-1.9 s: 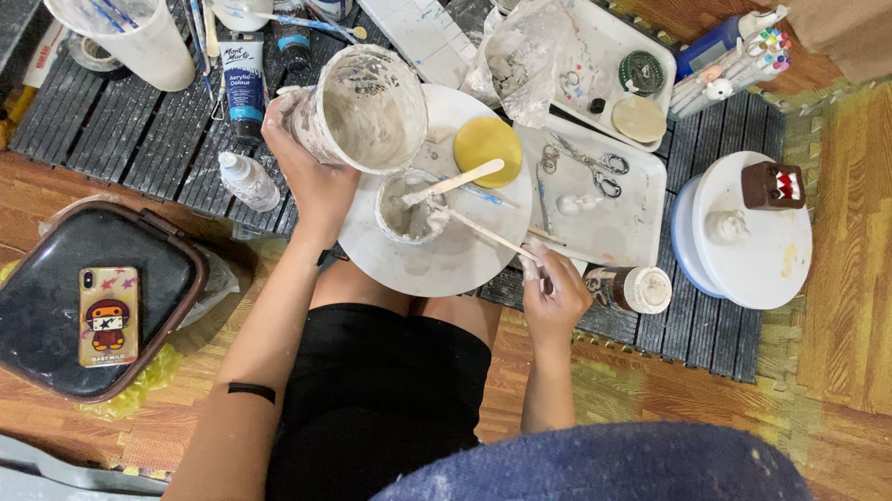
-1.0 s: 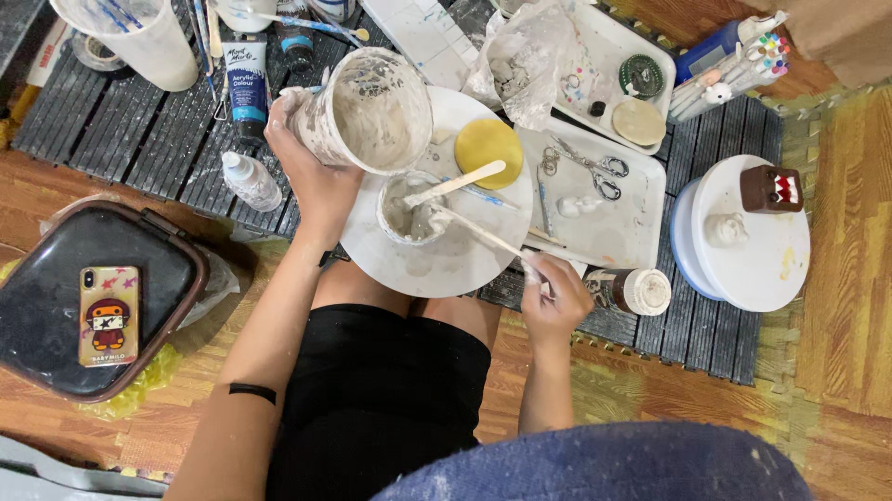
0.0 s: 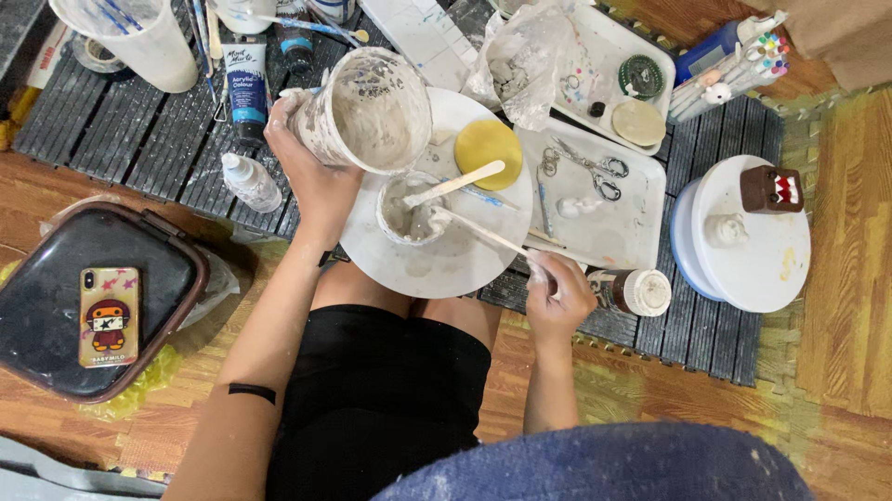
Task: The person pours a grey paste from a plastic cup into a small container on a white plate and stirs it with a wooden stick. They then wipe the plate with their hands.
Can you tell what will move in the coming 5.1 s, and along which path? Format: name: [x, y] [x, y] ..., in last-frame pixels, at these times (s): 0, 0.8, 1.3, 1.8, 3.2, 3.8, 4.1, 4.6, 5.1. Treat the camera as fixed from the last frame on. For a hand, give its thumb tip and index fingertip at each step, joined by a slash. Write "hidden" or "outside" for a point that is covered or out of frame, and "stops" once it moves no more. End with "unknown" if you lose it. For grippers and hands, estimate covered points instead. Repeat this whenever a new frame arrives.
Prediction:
paste-smeared clear plastic cup: [362, 116] [376, 139] [386, 163] [405, 172] [443, 192] [436, 175] [398, 147] [354, 97] [341, 96]
long wooden spatula: [491, 237] [534, 210] [418, 193] [448, 203] hidden hidden [464, 232] [495, 221] [461, 233]
left hand: [360, 141]/[290, 94] [385, 155]/[299, 103] [389, 156]/[313, 107] [396, 165]/[341, 121] [386, 168]/[377, 117] [384, 158]/[363, 122] [335, 141]/[293, 90] [373, 154]/[259, 103] [373, 158]/[267, 105]
right hand: [541, 264]/[540, 253] [575, 257]/[582, 243] [466, 230]/[474, 217] [452, 221]/[452, 215] [486, 225]/[479, 191] [480, 232]/[474, 235] [486, 239]/[471, 236] [531, 244]/[527, 230] [502, 264]/[506, 259]

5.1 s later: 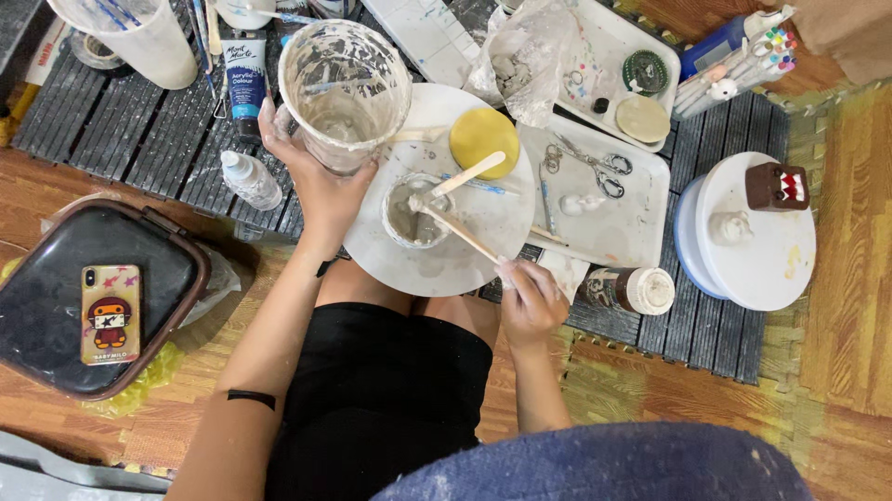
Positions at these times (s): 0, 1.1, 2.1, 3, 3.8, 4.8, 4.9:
long wooden spatula: [464, 234] [505, 241] [491, 225] [493, 239] [495, 236] [479, 238] [475, 241]
right hand: [505, 266]/[510, 260] [560, 265]/[559, 256] [537, 226]/[541, 213] [524, 264]/[535, 272] [532, 264]/[541, 273] [516, 259]/[528, 256] [519, 260]/[526, 254]

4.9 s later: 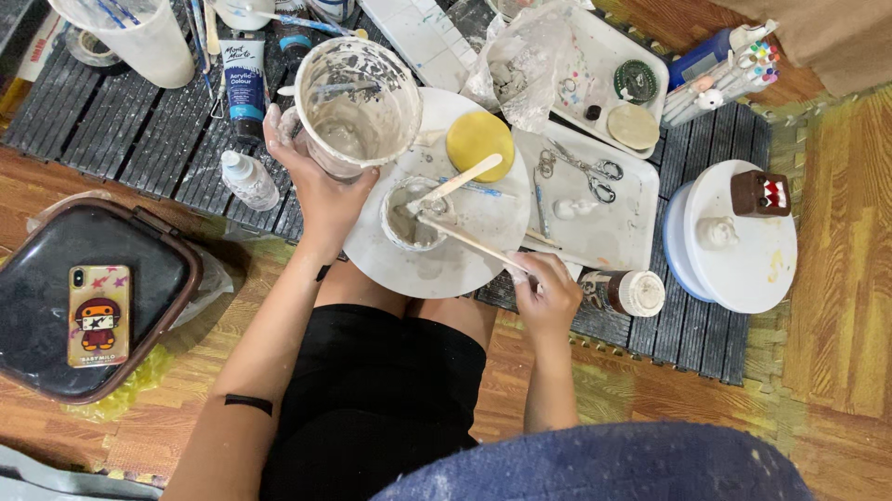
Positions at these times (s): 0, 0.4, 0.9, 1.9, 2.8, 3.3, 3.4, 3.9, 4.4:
paste-smeared clear plastic cup: [354, 107] [351, 107] [351, 106] [349, 105] [380, 208] [383, 214] [379, 209] [390, 205] [382, 189]
long wooden spatula: [474, 244] [479, 244] [478, 239] [487, 239] [511, 271] [436, 235] [426, 224] [430, 222] hidden
left hand: [376, 163]/[271, 107] [375, 164]/[272, 107] [375, 163]/[273, 109] [374, 164]/[272, 108] [375, 175]/[313, 138] [385, 196]/[297, 121] [372, 198]/[304, 104] [356, 195]/[344, 97] [357, 188]/[337, 79]
right hand: [516, 263]/[524, 257] [515, 267]/[517, 258] [514, 267]/[513, 255] [535, 268]/[530, 263] [582, 316]/[588, 304] [485, 265]/[465, 253] [476, 264]/[456, 254] [449, 229]/[436, 208] [459, 244]/[439, 223]

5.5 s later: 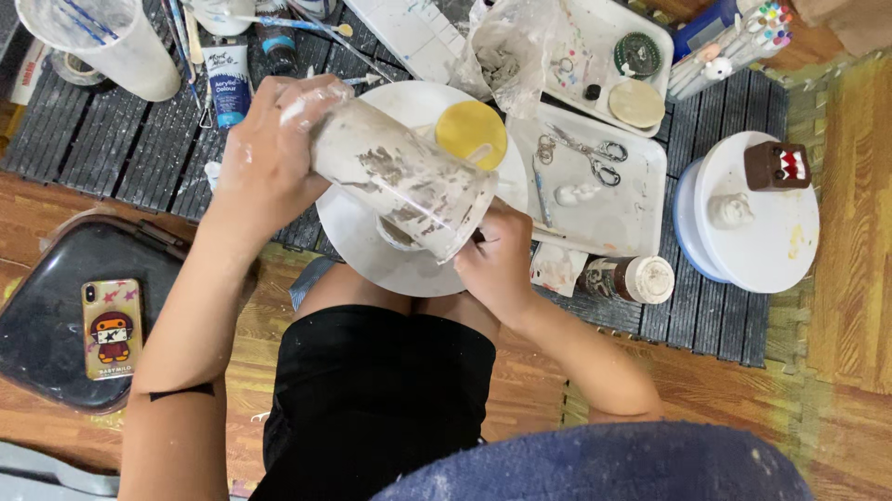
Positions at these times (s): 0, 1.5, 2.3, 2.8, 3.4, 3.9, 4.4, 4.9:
paste-smeared clear plastic cup: [404, 178] [360, 135] [356, 94] [361, 96] [383, 193] [398, 189] [384, 220] [374, 223]
long wooden spatula: hidden [485, 235] [479, 242] [510, 252] [522, 271] [445, 217] [413, 244] hidden
left hand: [340, 153]/[334, 89] [323, 132]/[259, 90] [359, 161]/[274, 108] [366, 165]/[282, 107] [328, 145]/[303, 115] [400, 183]/[313, 116] [350, 227]/[340, 113] [326, 229]/[361, 131]
right hand: [443, 228]/[436, 212] [513, 262]/[501, 256] [524, 274]/[518, 281] [553, 279]/[554, 286] [596, 316]/[598, 308] [486, 256]/[478, 254] [435, 275]/[435, 274] [427, 263]/[403, 249]

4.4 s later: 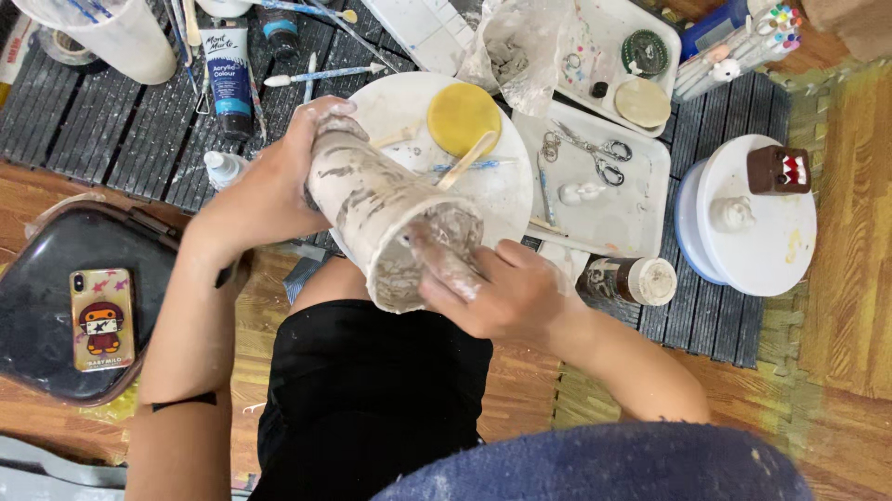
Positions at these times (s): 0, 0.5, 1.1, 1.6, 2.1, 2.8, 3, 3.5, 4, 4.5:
paste-smeared clear plastic cup: [387, 213] [377, 216] [385, 195] [427, 165] [397, 120] [410, 155] [380, 121] [286, 74] [313, 73] [323, 78]
long wooden spatula: [418, 239] hidden hidden hidden [472, 222] [487, 237] [479, 233] [490, 225] [502, 241] [519, 241]
left hand: [351, 220]/[345, 102] [327, 221]/[366, 120] [333, 173]/[376, 101] [352, 123]/[382, 58] [309, 96]/[318, 33] [340, 87]/[358, 72] [303, 72]/[302, 23] [357, 143]/[319, 103] [380, 150]/[309, 103] [381, 152]/[324, 111]
right hand: [439, 272]/[440, 270] [432, 258]/[408, 244] [441, 235]/[433, 213] [448, 230]/[448, 202] [491, 244]/[493, 235] [477, 243]/[466, 229] [497, 252]/[480, 236] [528, 252]/[527, 249] [539, 266]/[531, 271] [561, 271]/[567, 270]

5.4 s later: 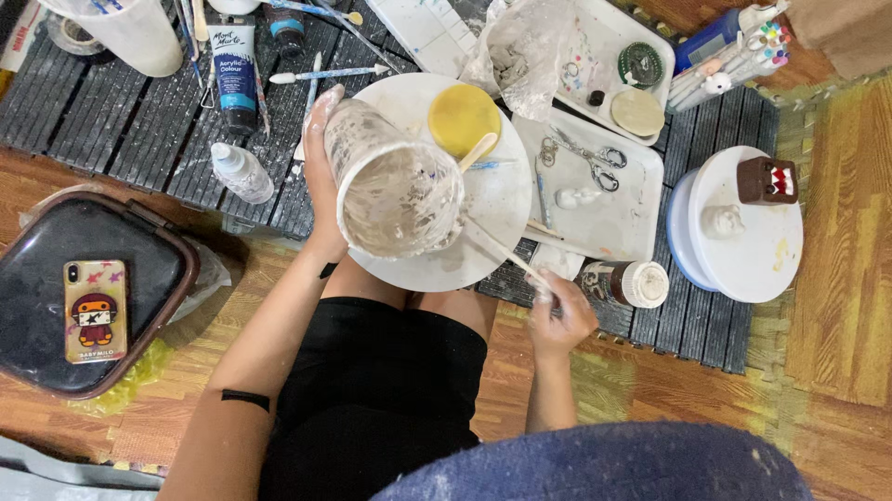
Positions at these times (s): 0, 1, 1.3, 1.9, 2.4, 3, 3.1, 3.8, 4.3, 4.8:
paste-smeared clear plastic cup: [387, 181] [401, 194] [410, 196] [403, 191] [410, 187] [385, 171] [388, 171] [391, 180] [390, 178] [354, 164]
long wooden spatula: [505, 250] [546, 275] [466, 232] [477, 241] [485, 248] [493, 226] [498, 230] [468, 257] [459, 278] [499, 237]
left hand: [370, 144]/[335, 97] [398, 169]/[356, 112] [403, 173]/[364, 114] [395, 168]/[354, 117] [381, 167]/[350, 126] [374, 151]/[310, 103] [376, 154]/[315, 104] [361, 150]/[323, 114] [356, 147]/[323, 111] [354, 136]/[281, 95]
right hand: [543, 278]/[543, 267] [601, 295]/[601, 288] [496, 270]/[504, 259] [449, 235]/[440, 218] [474, 249]/[471, 234] [528, 258]/[528, 246] [539, 258]/[539, 250] [504, 271]/[498, 256] [490, 302]/[483, 284] [522, 272]/[522, 255]

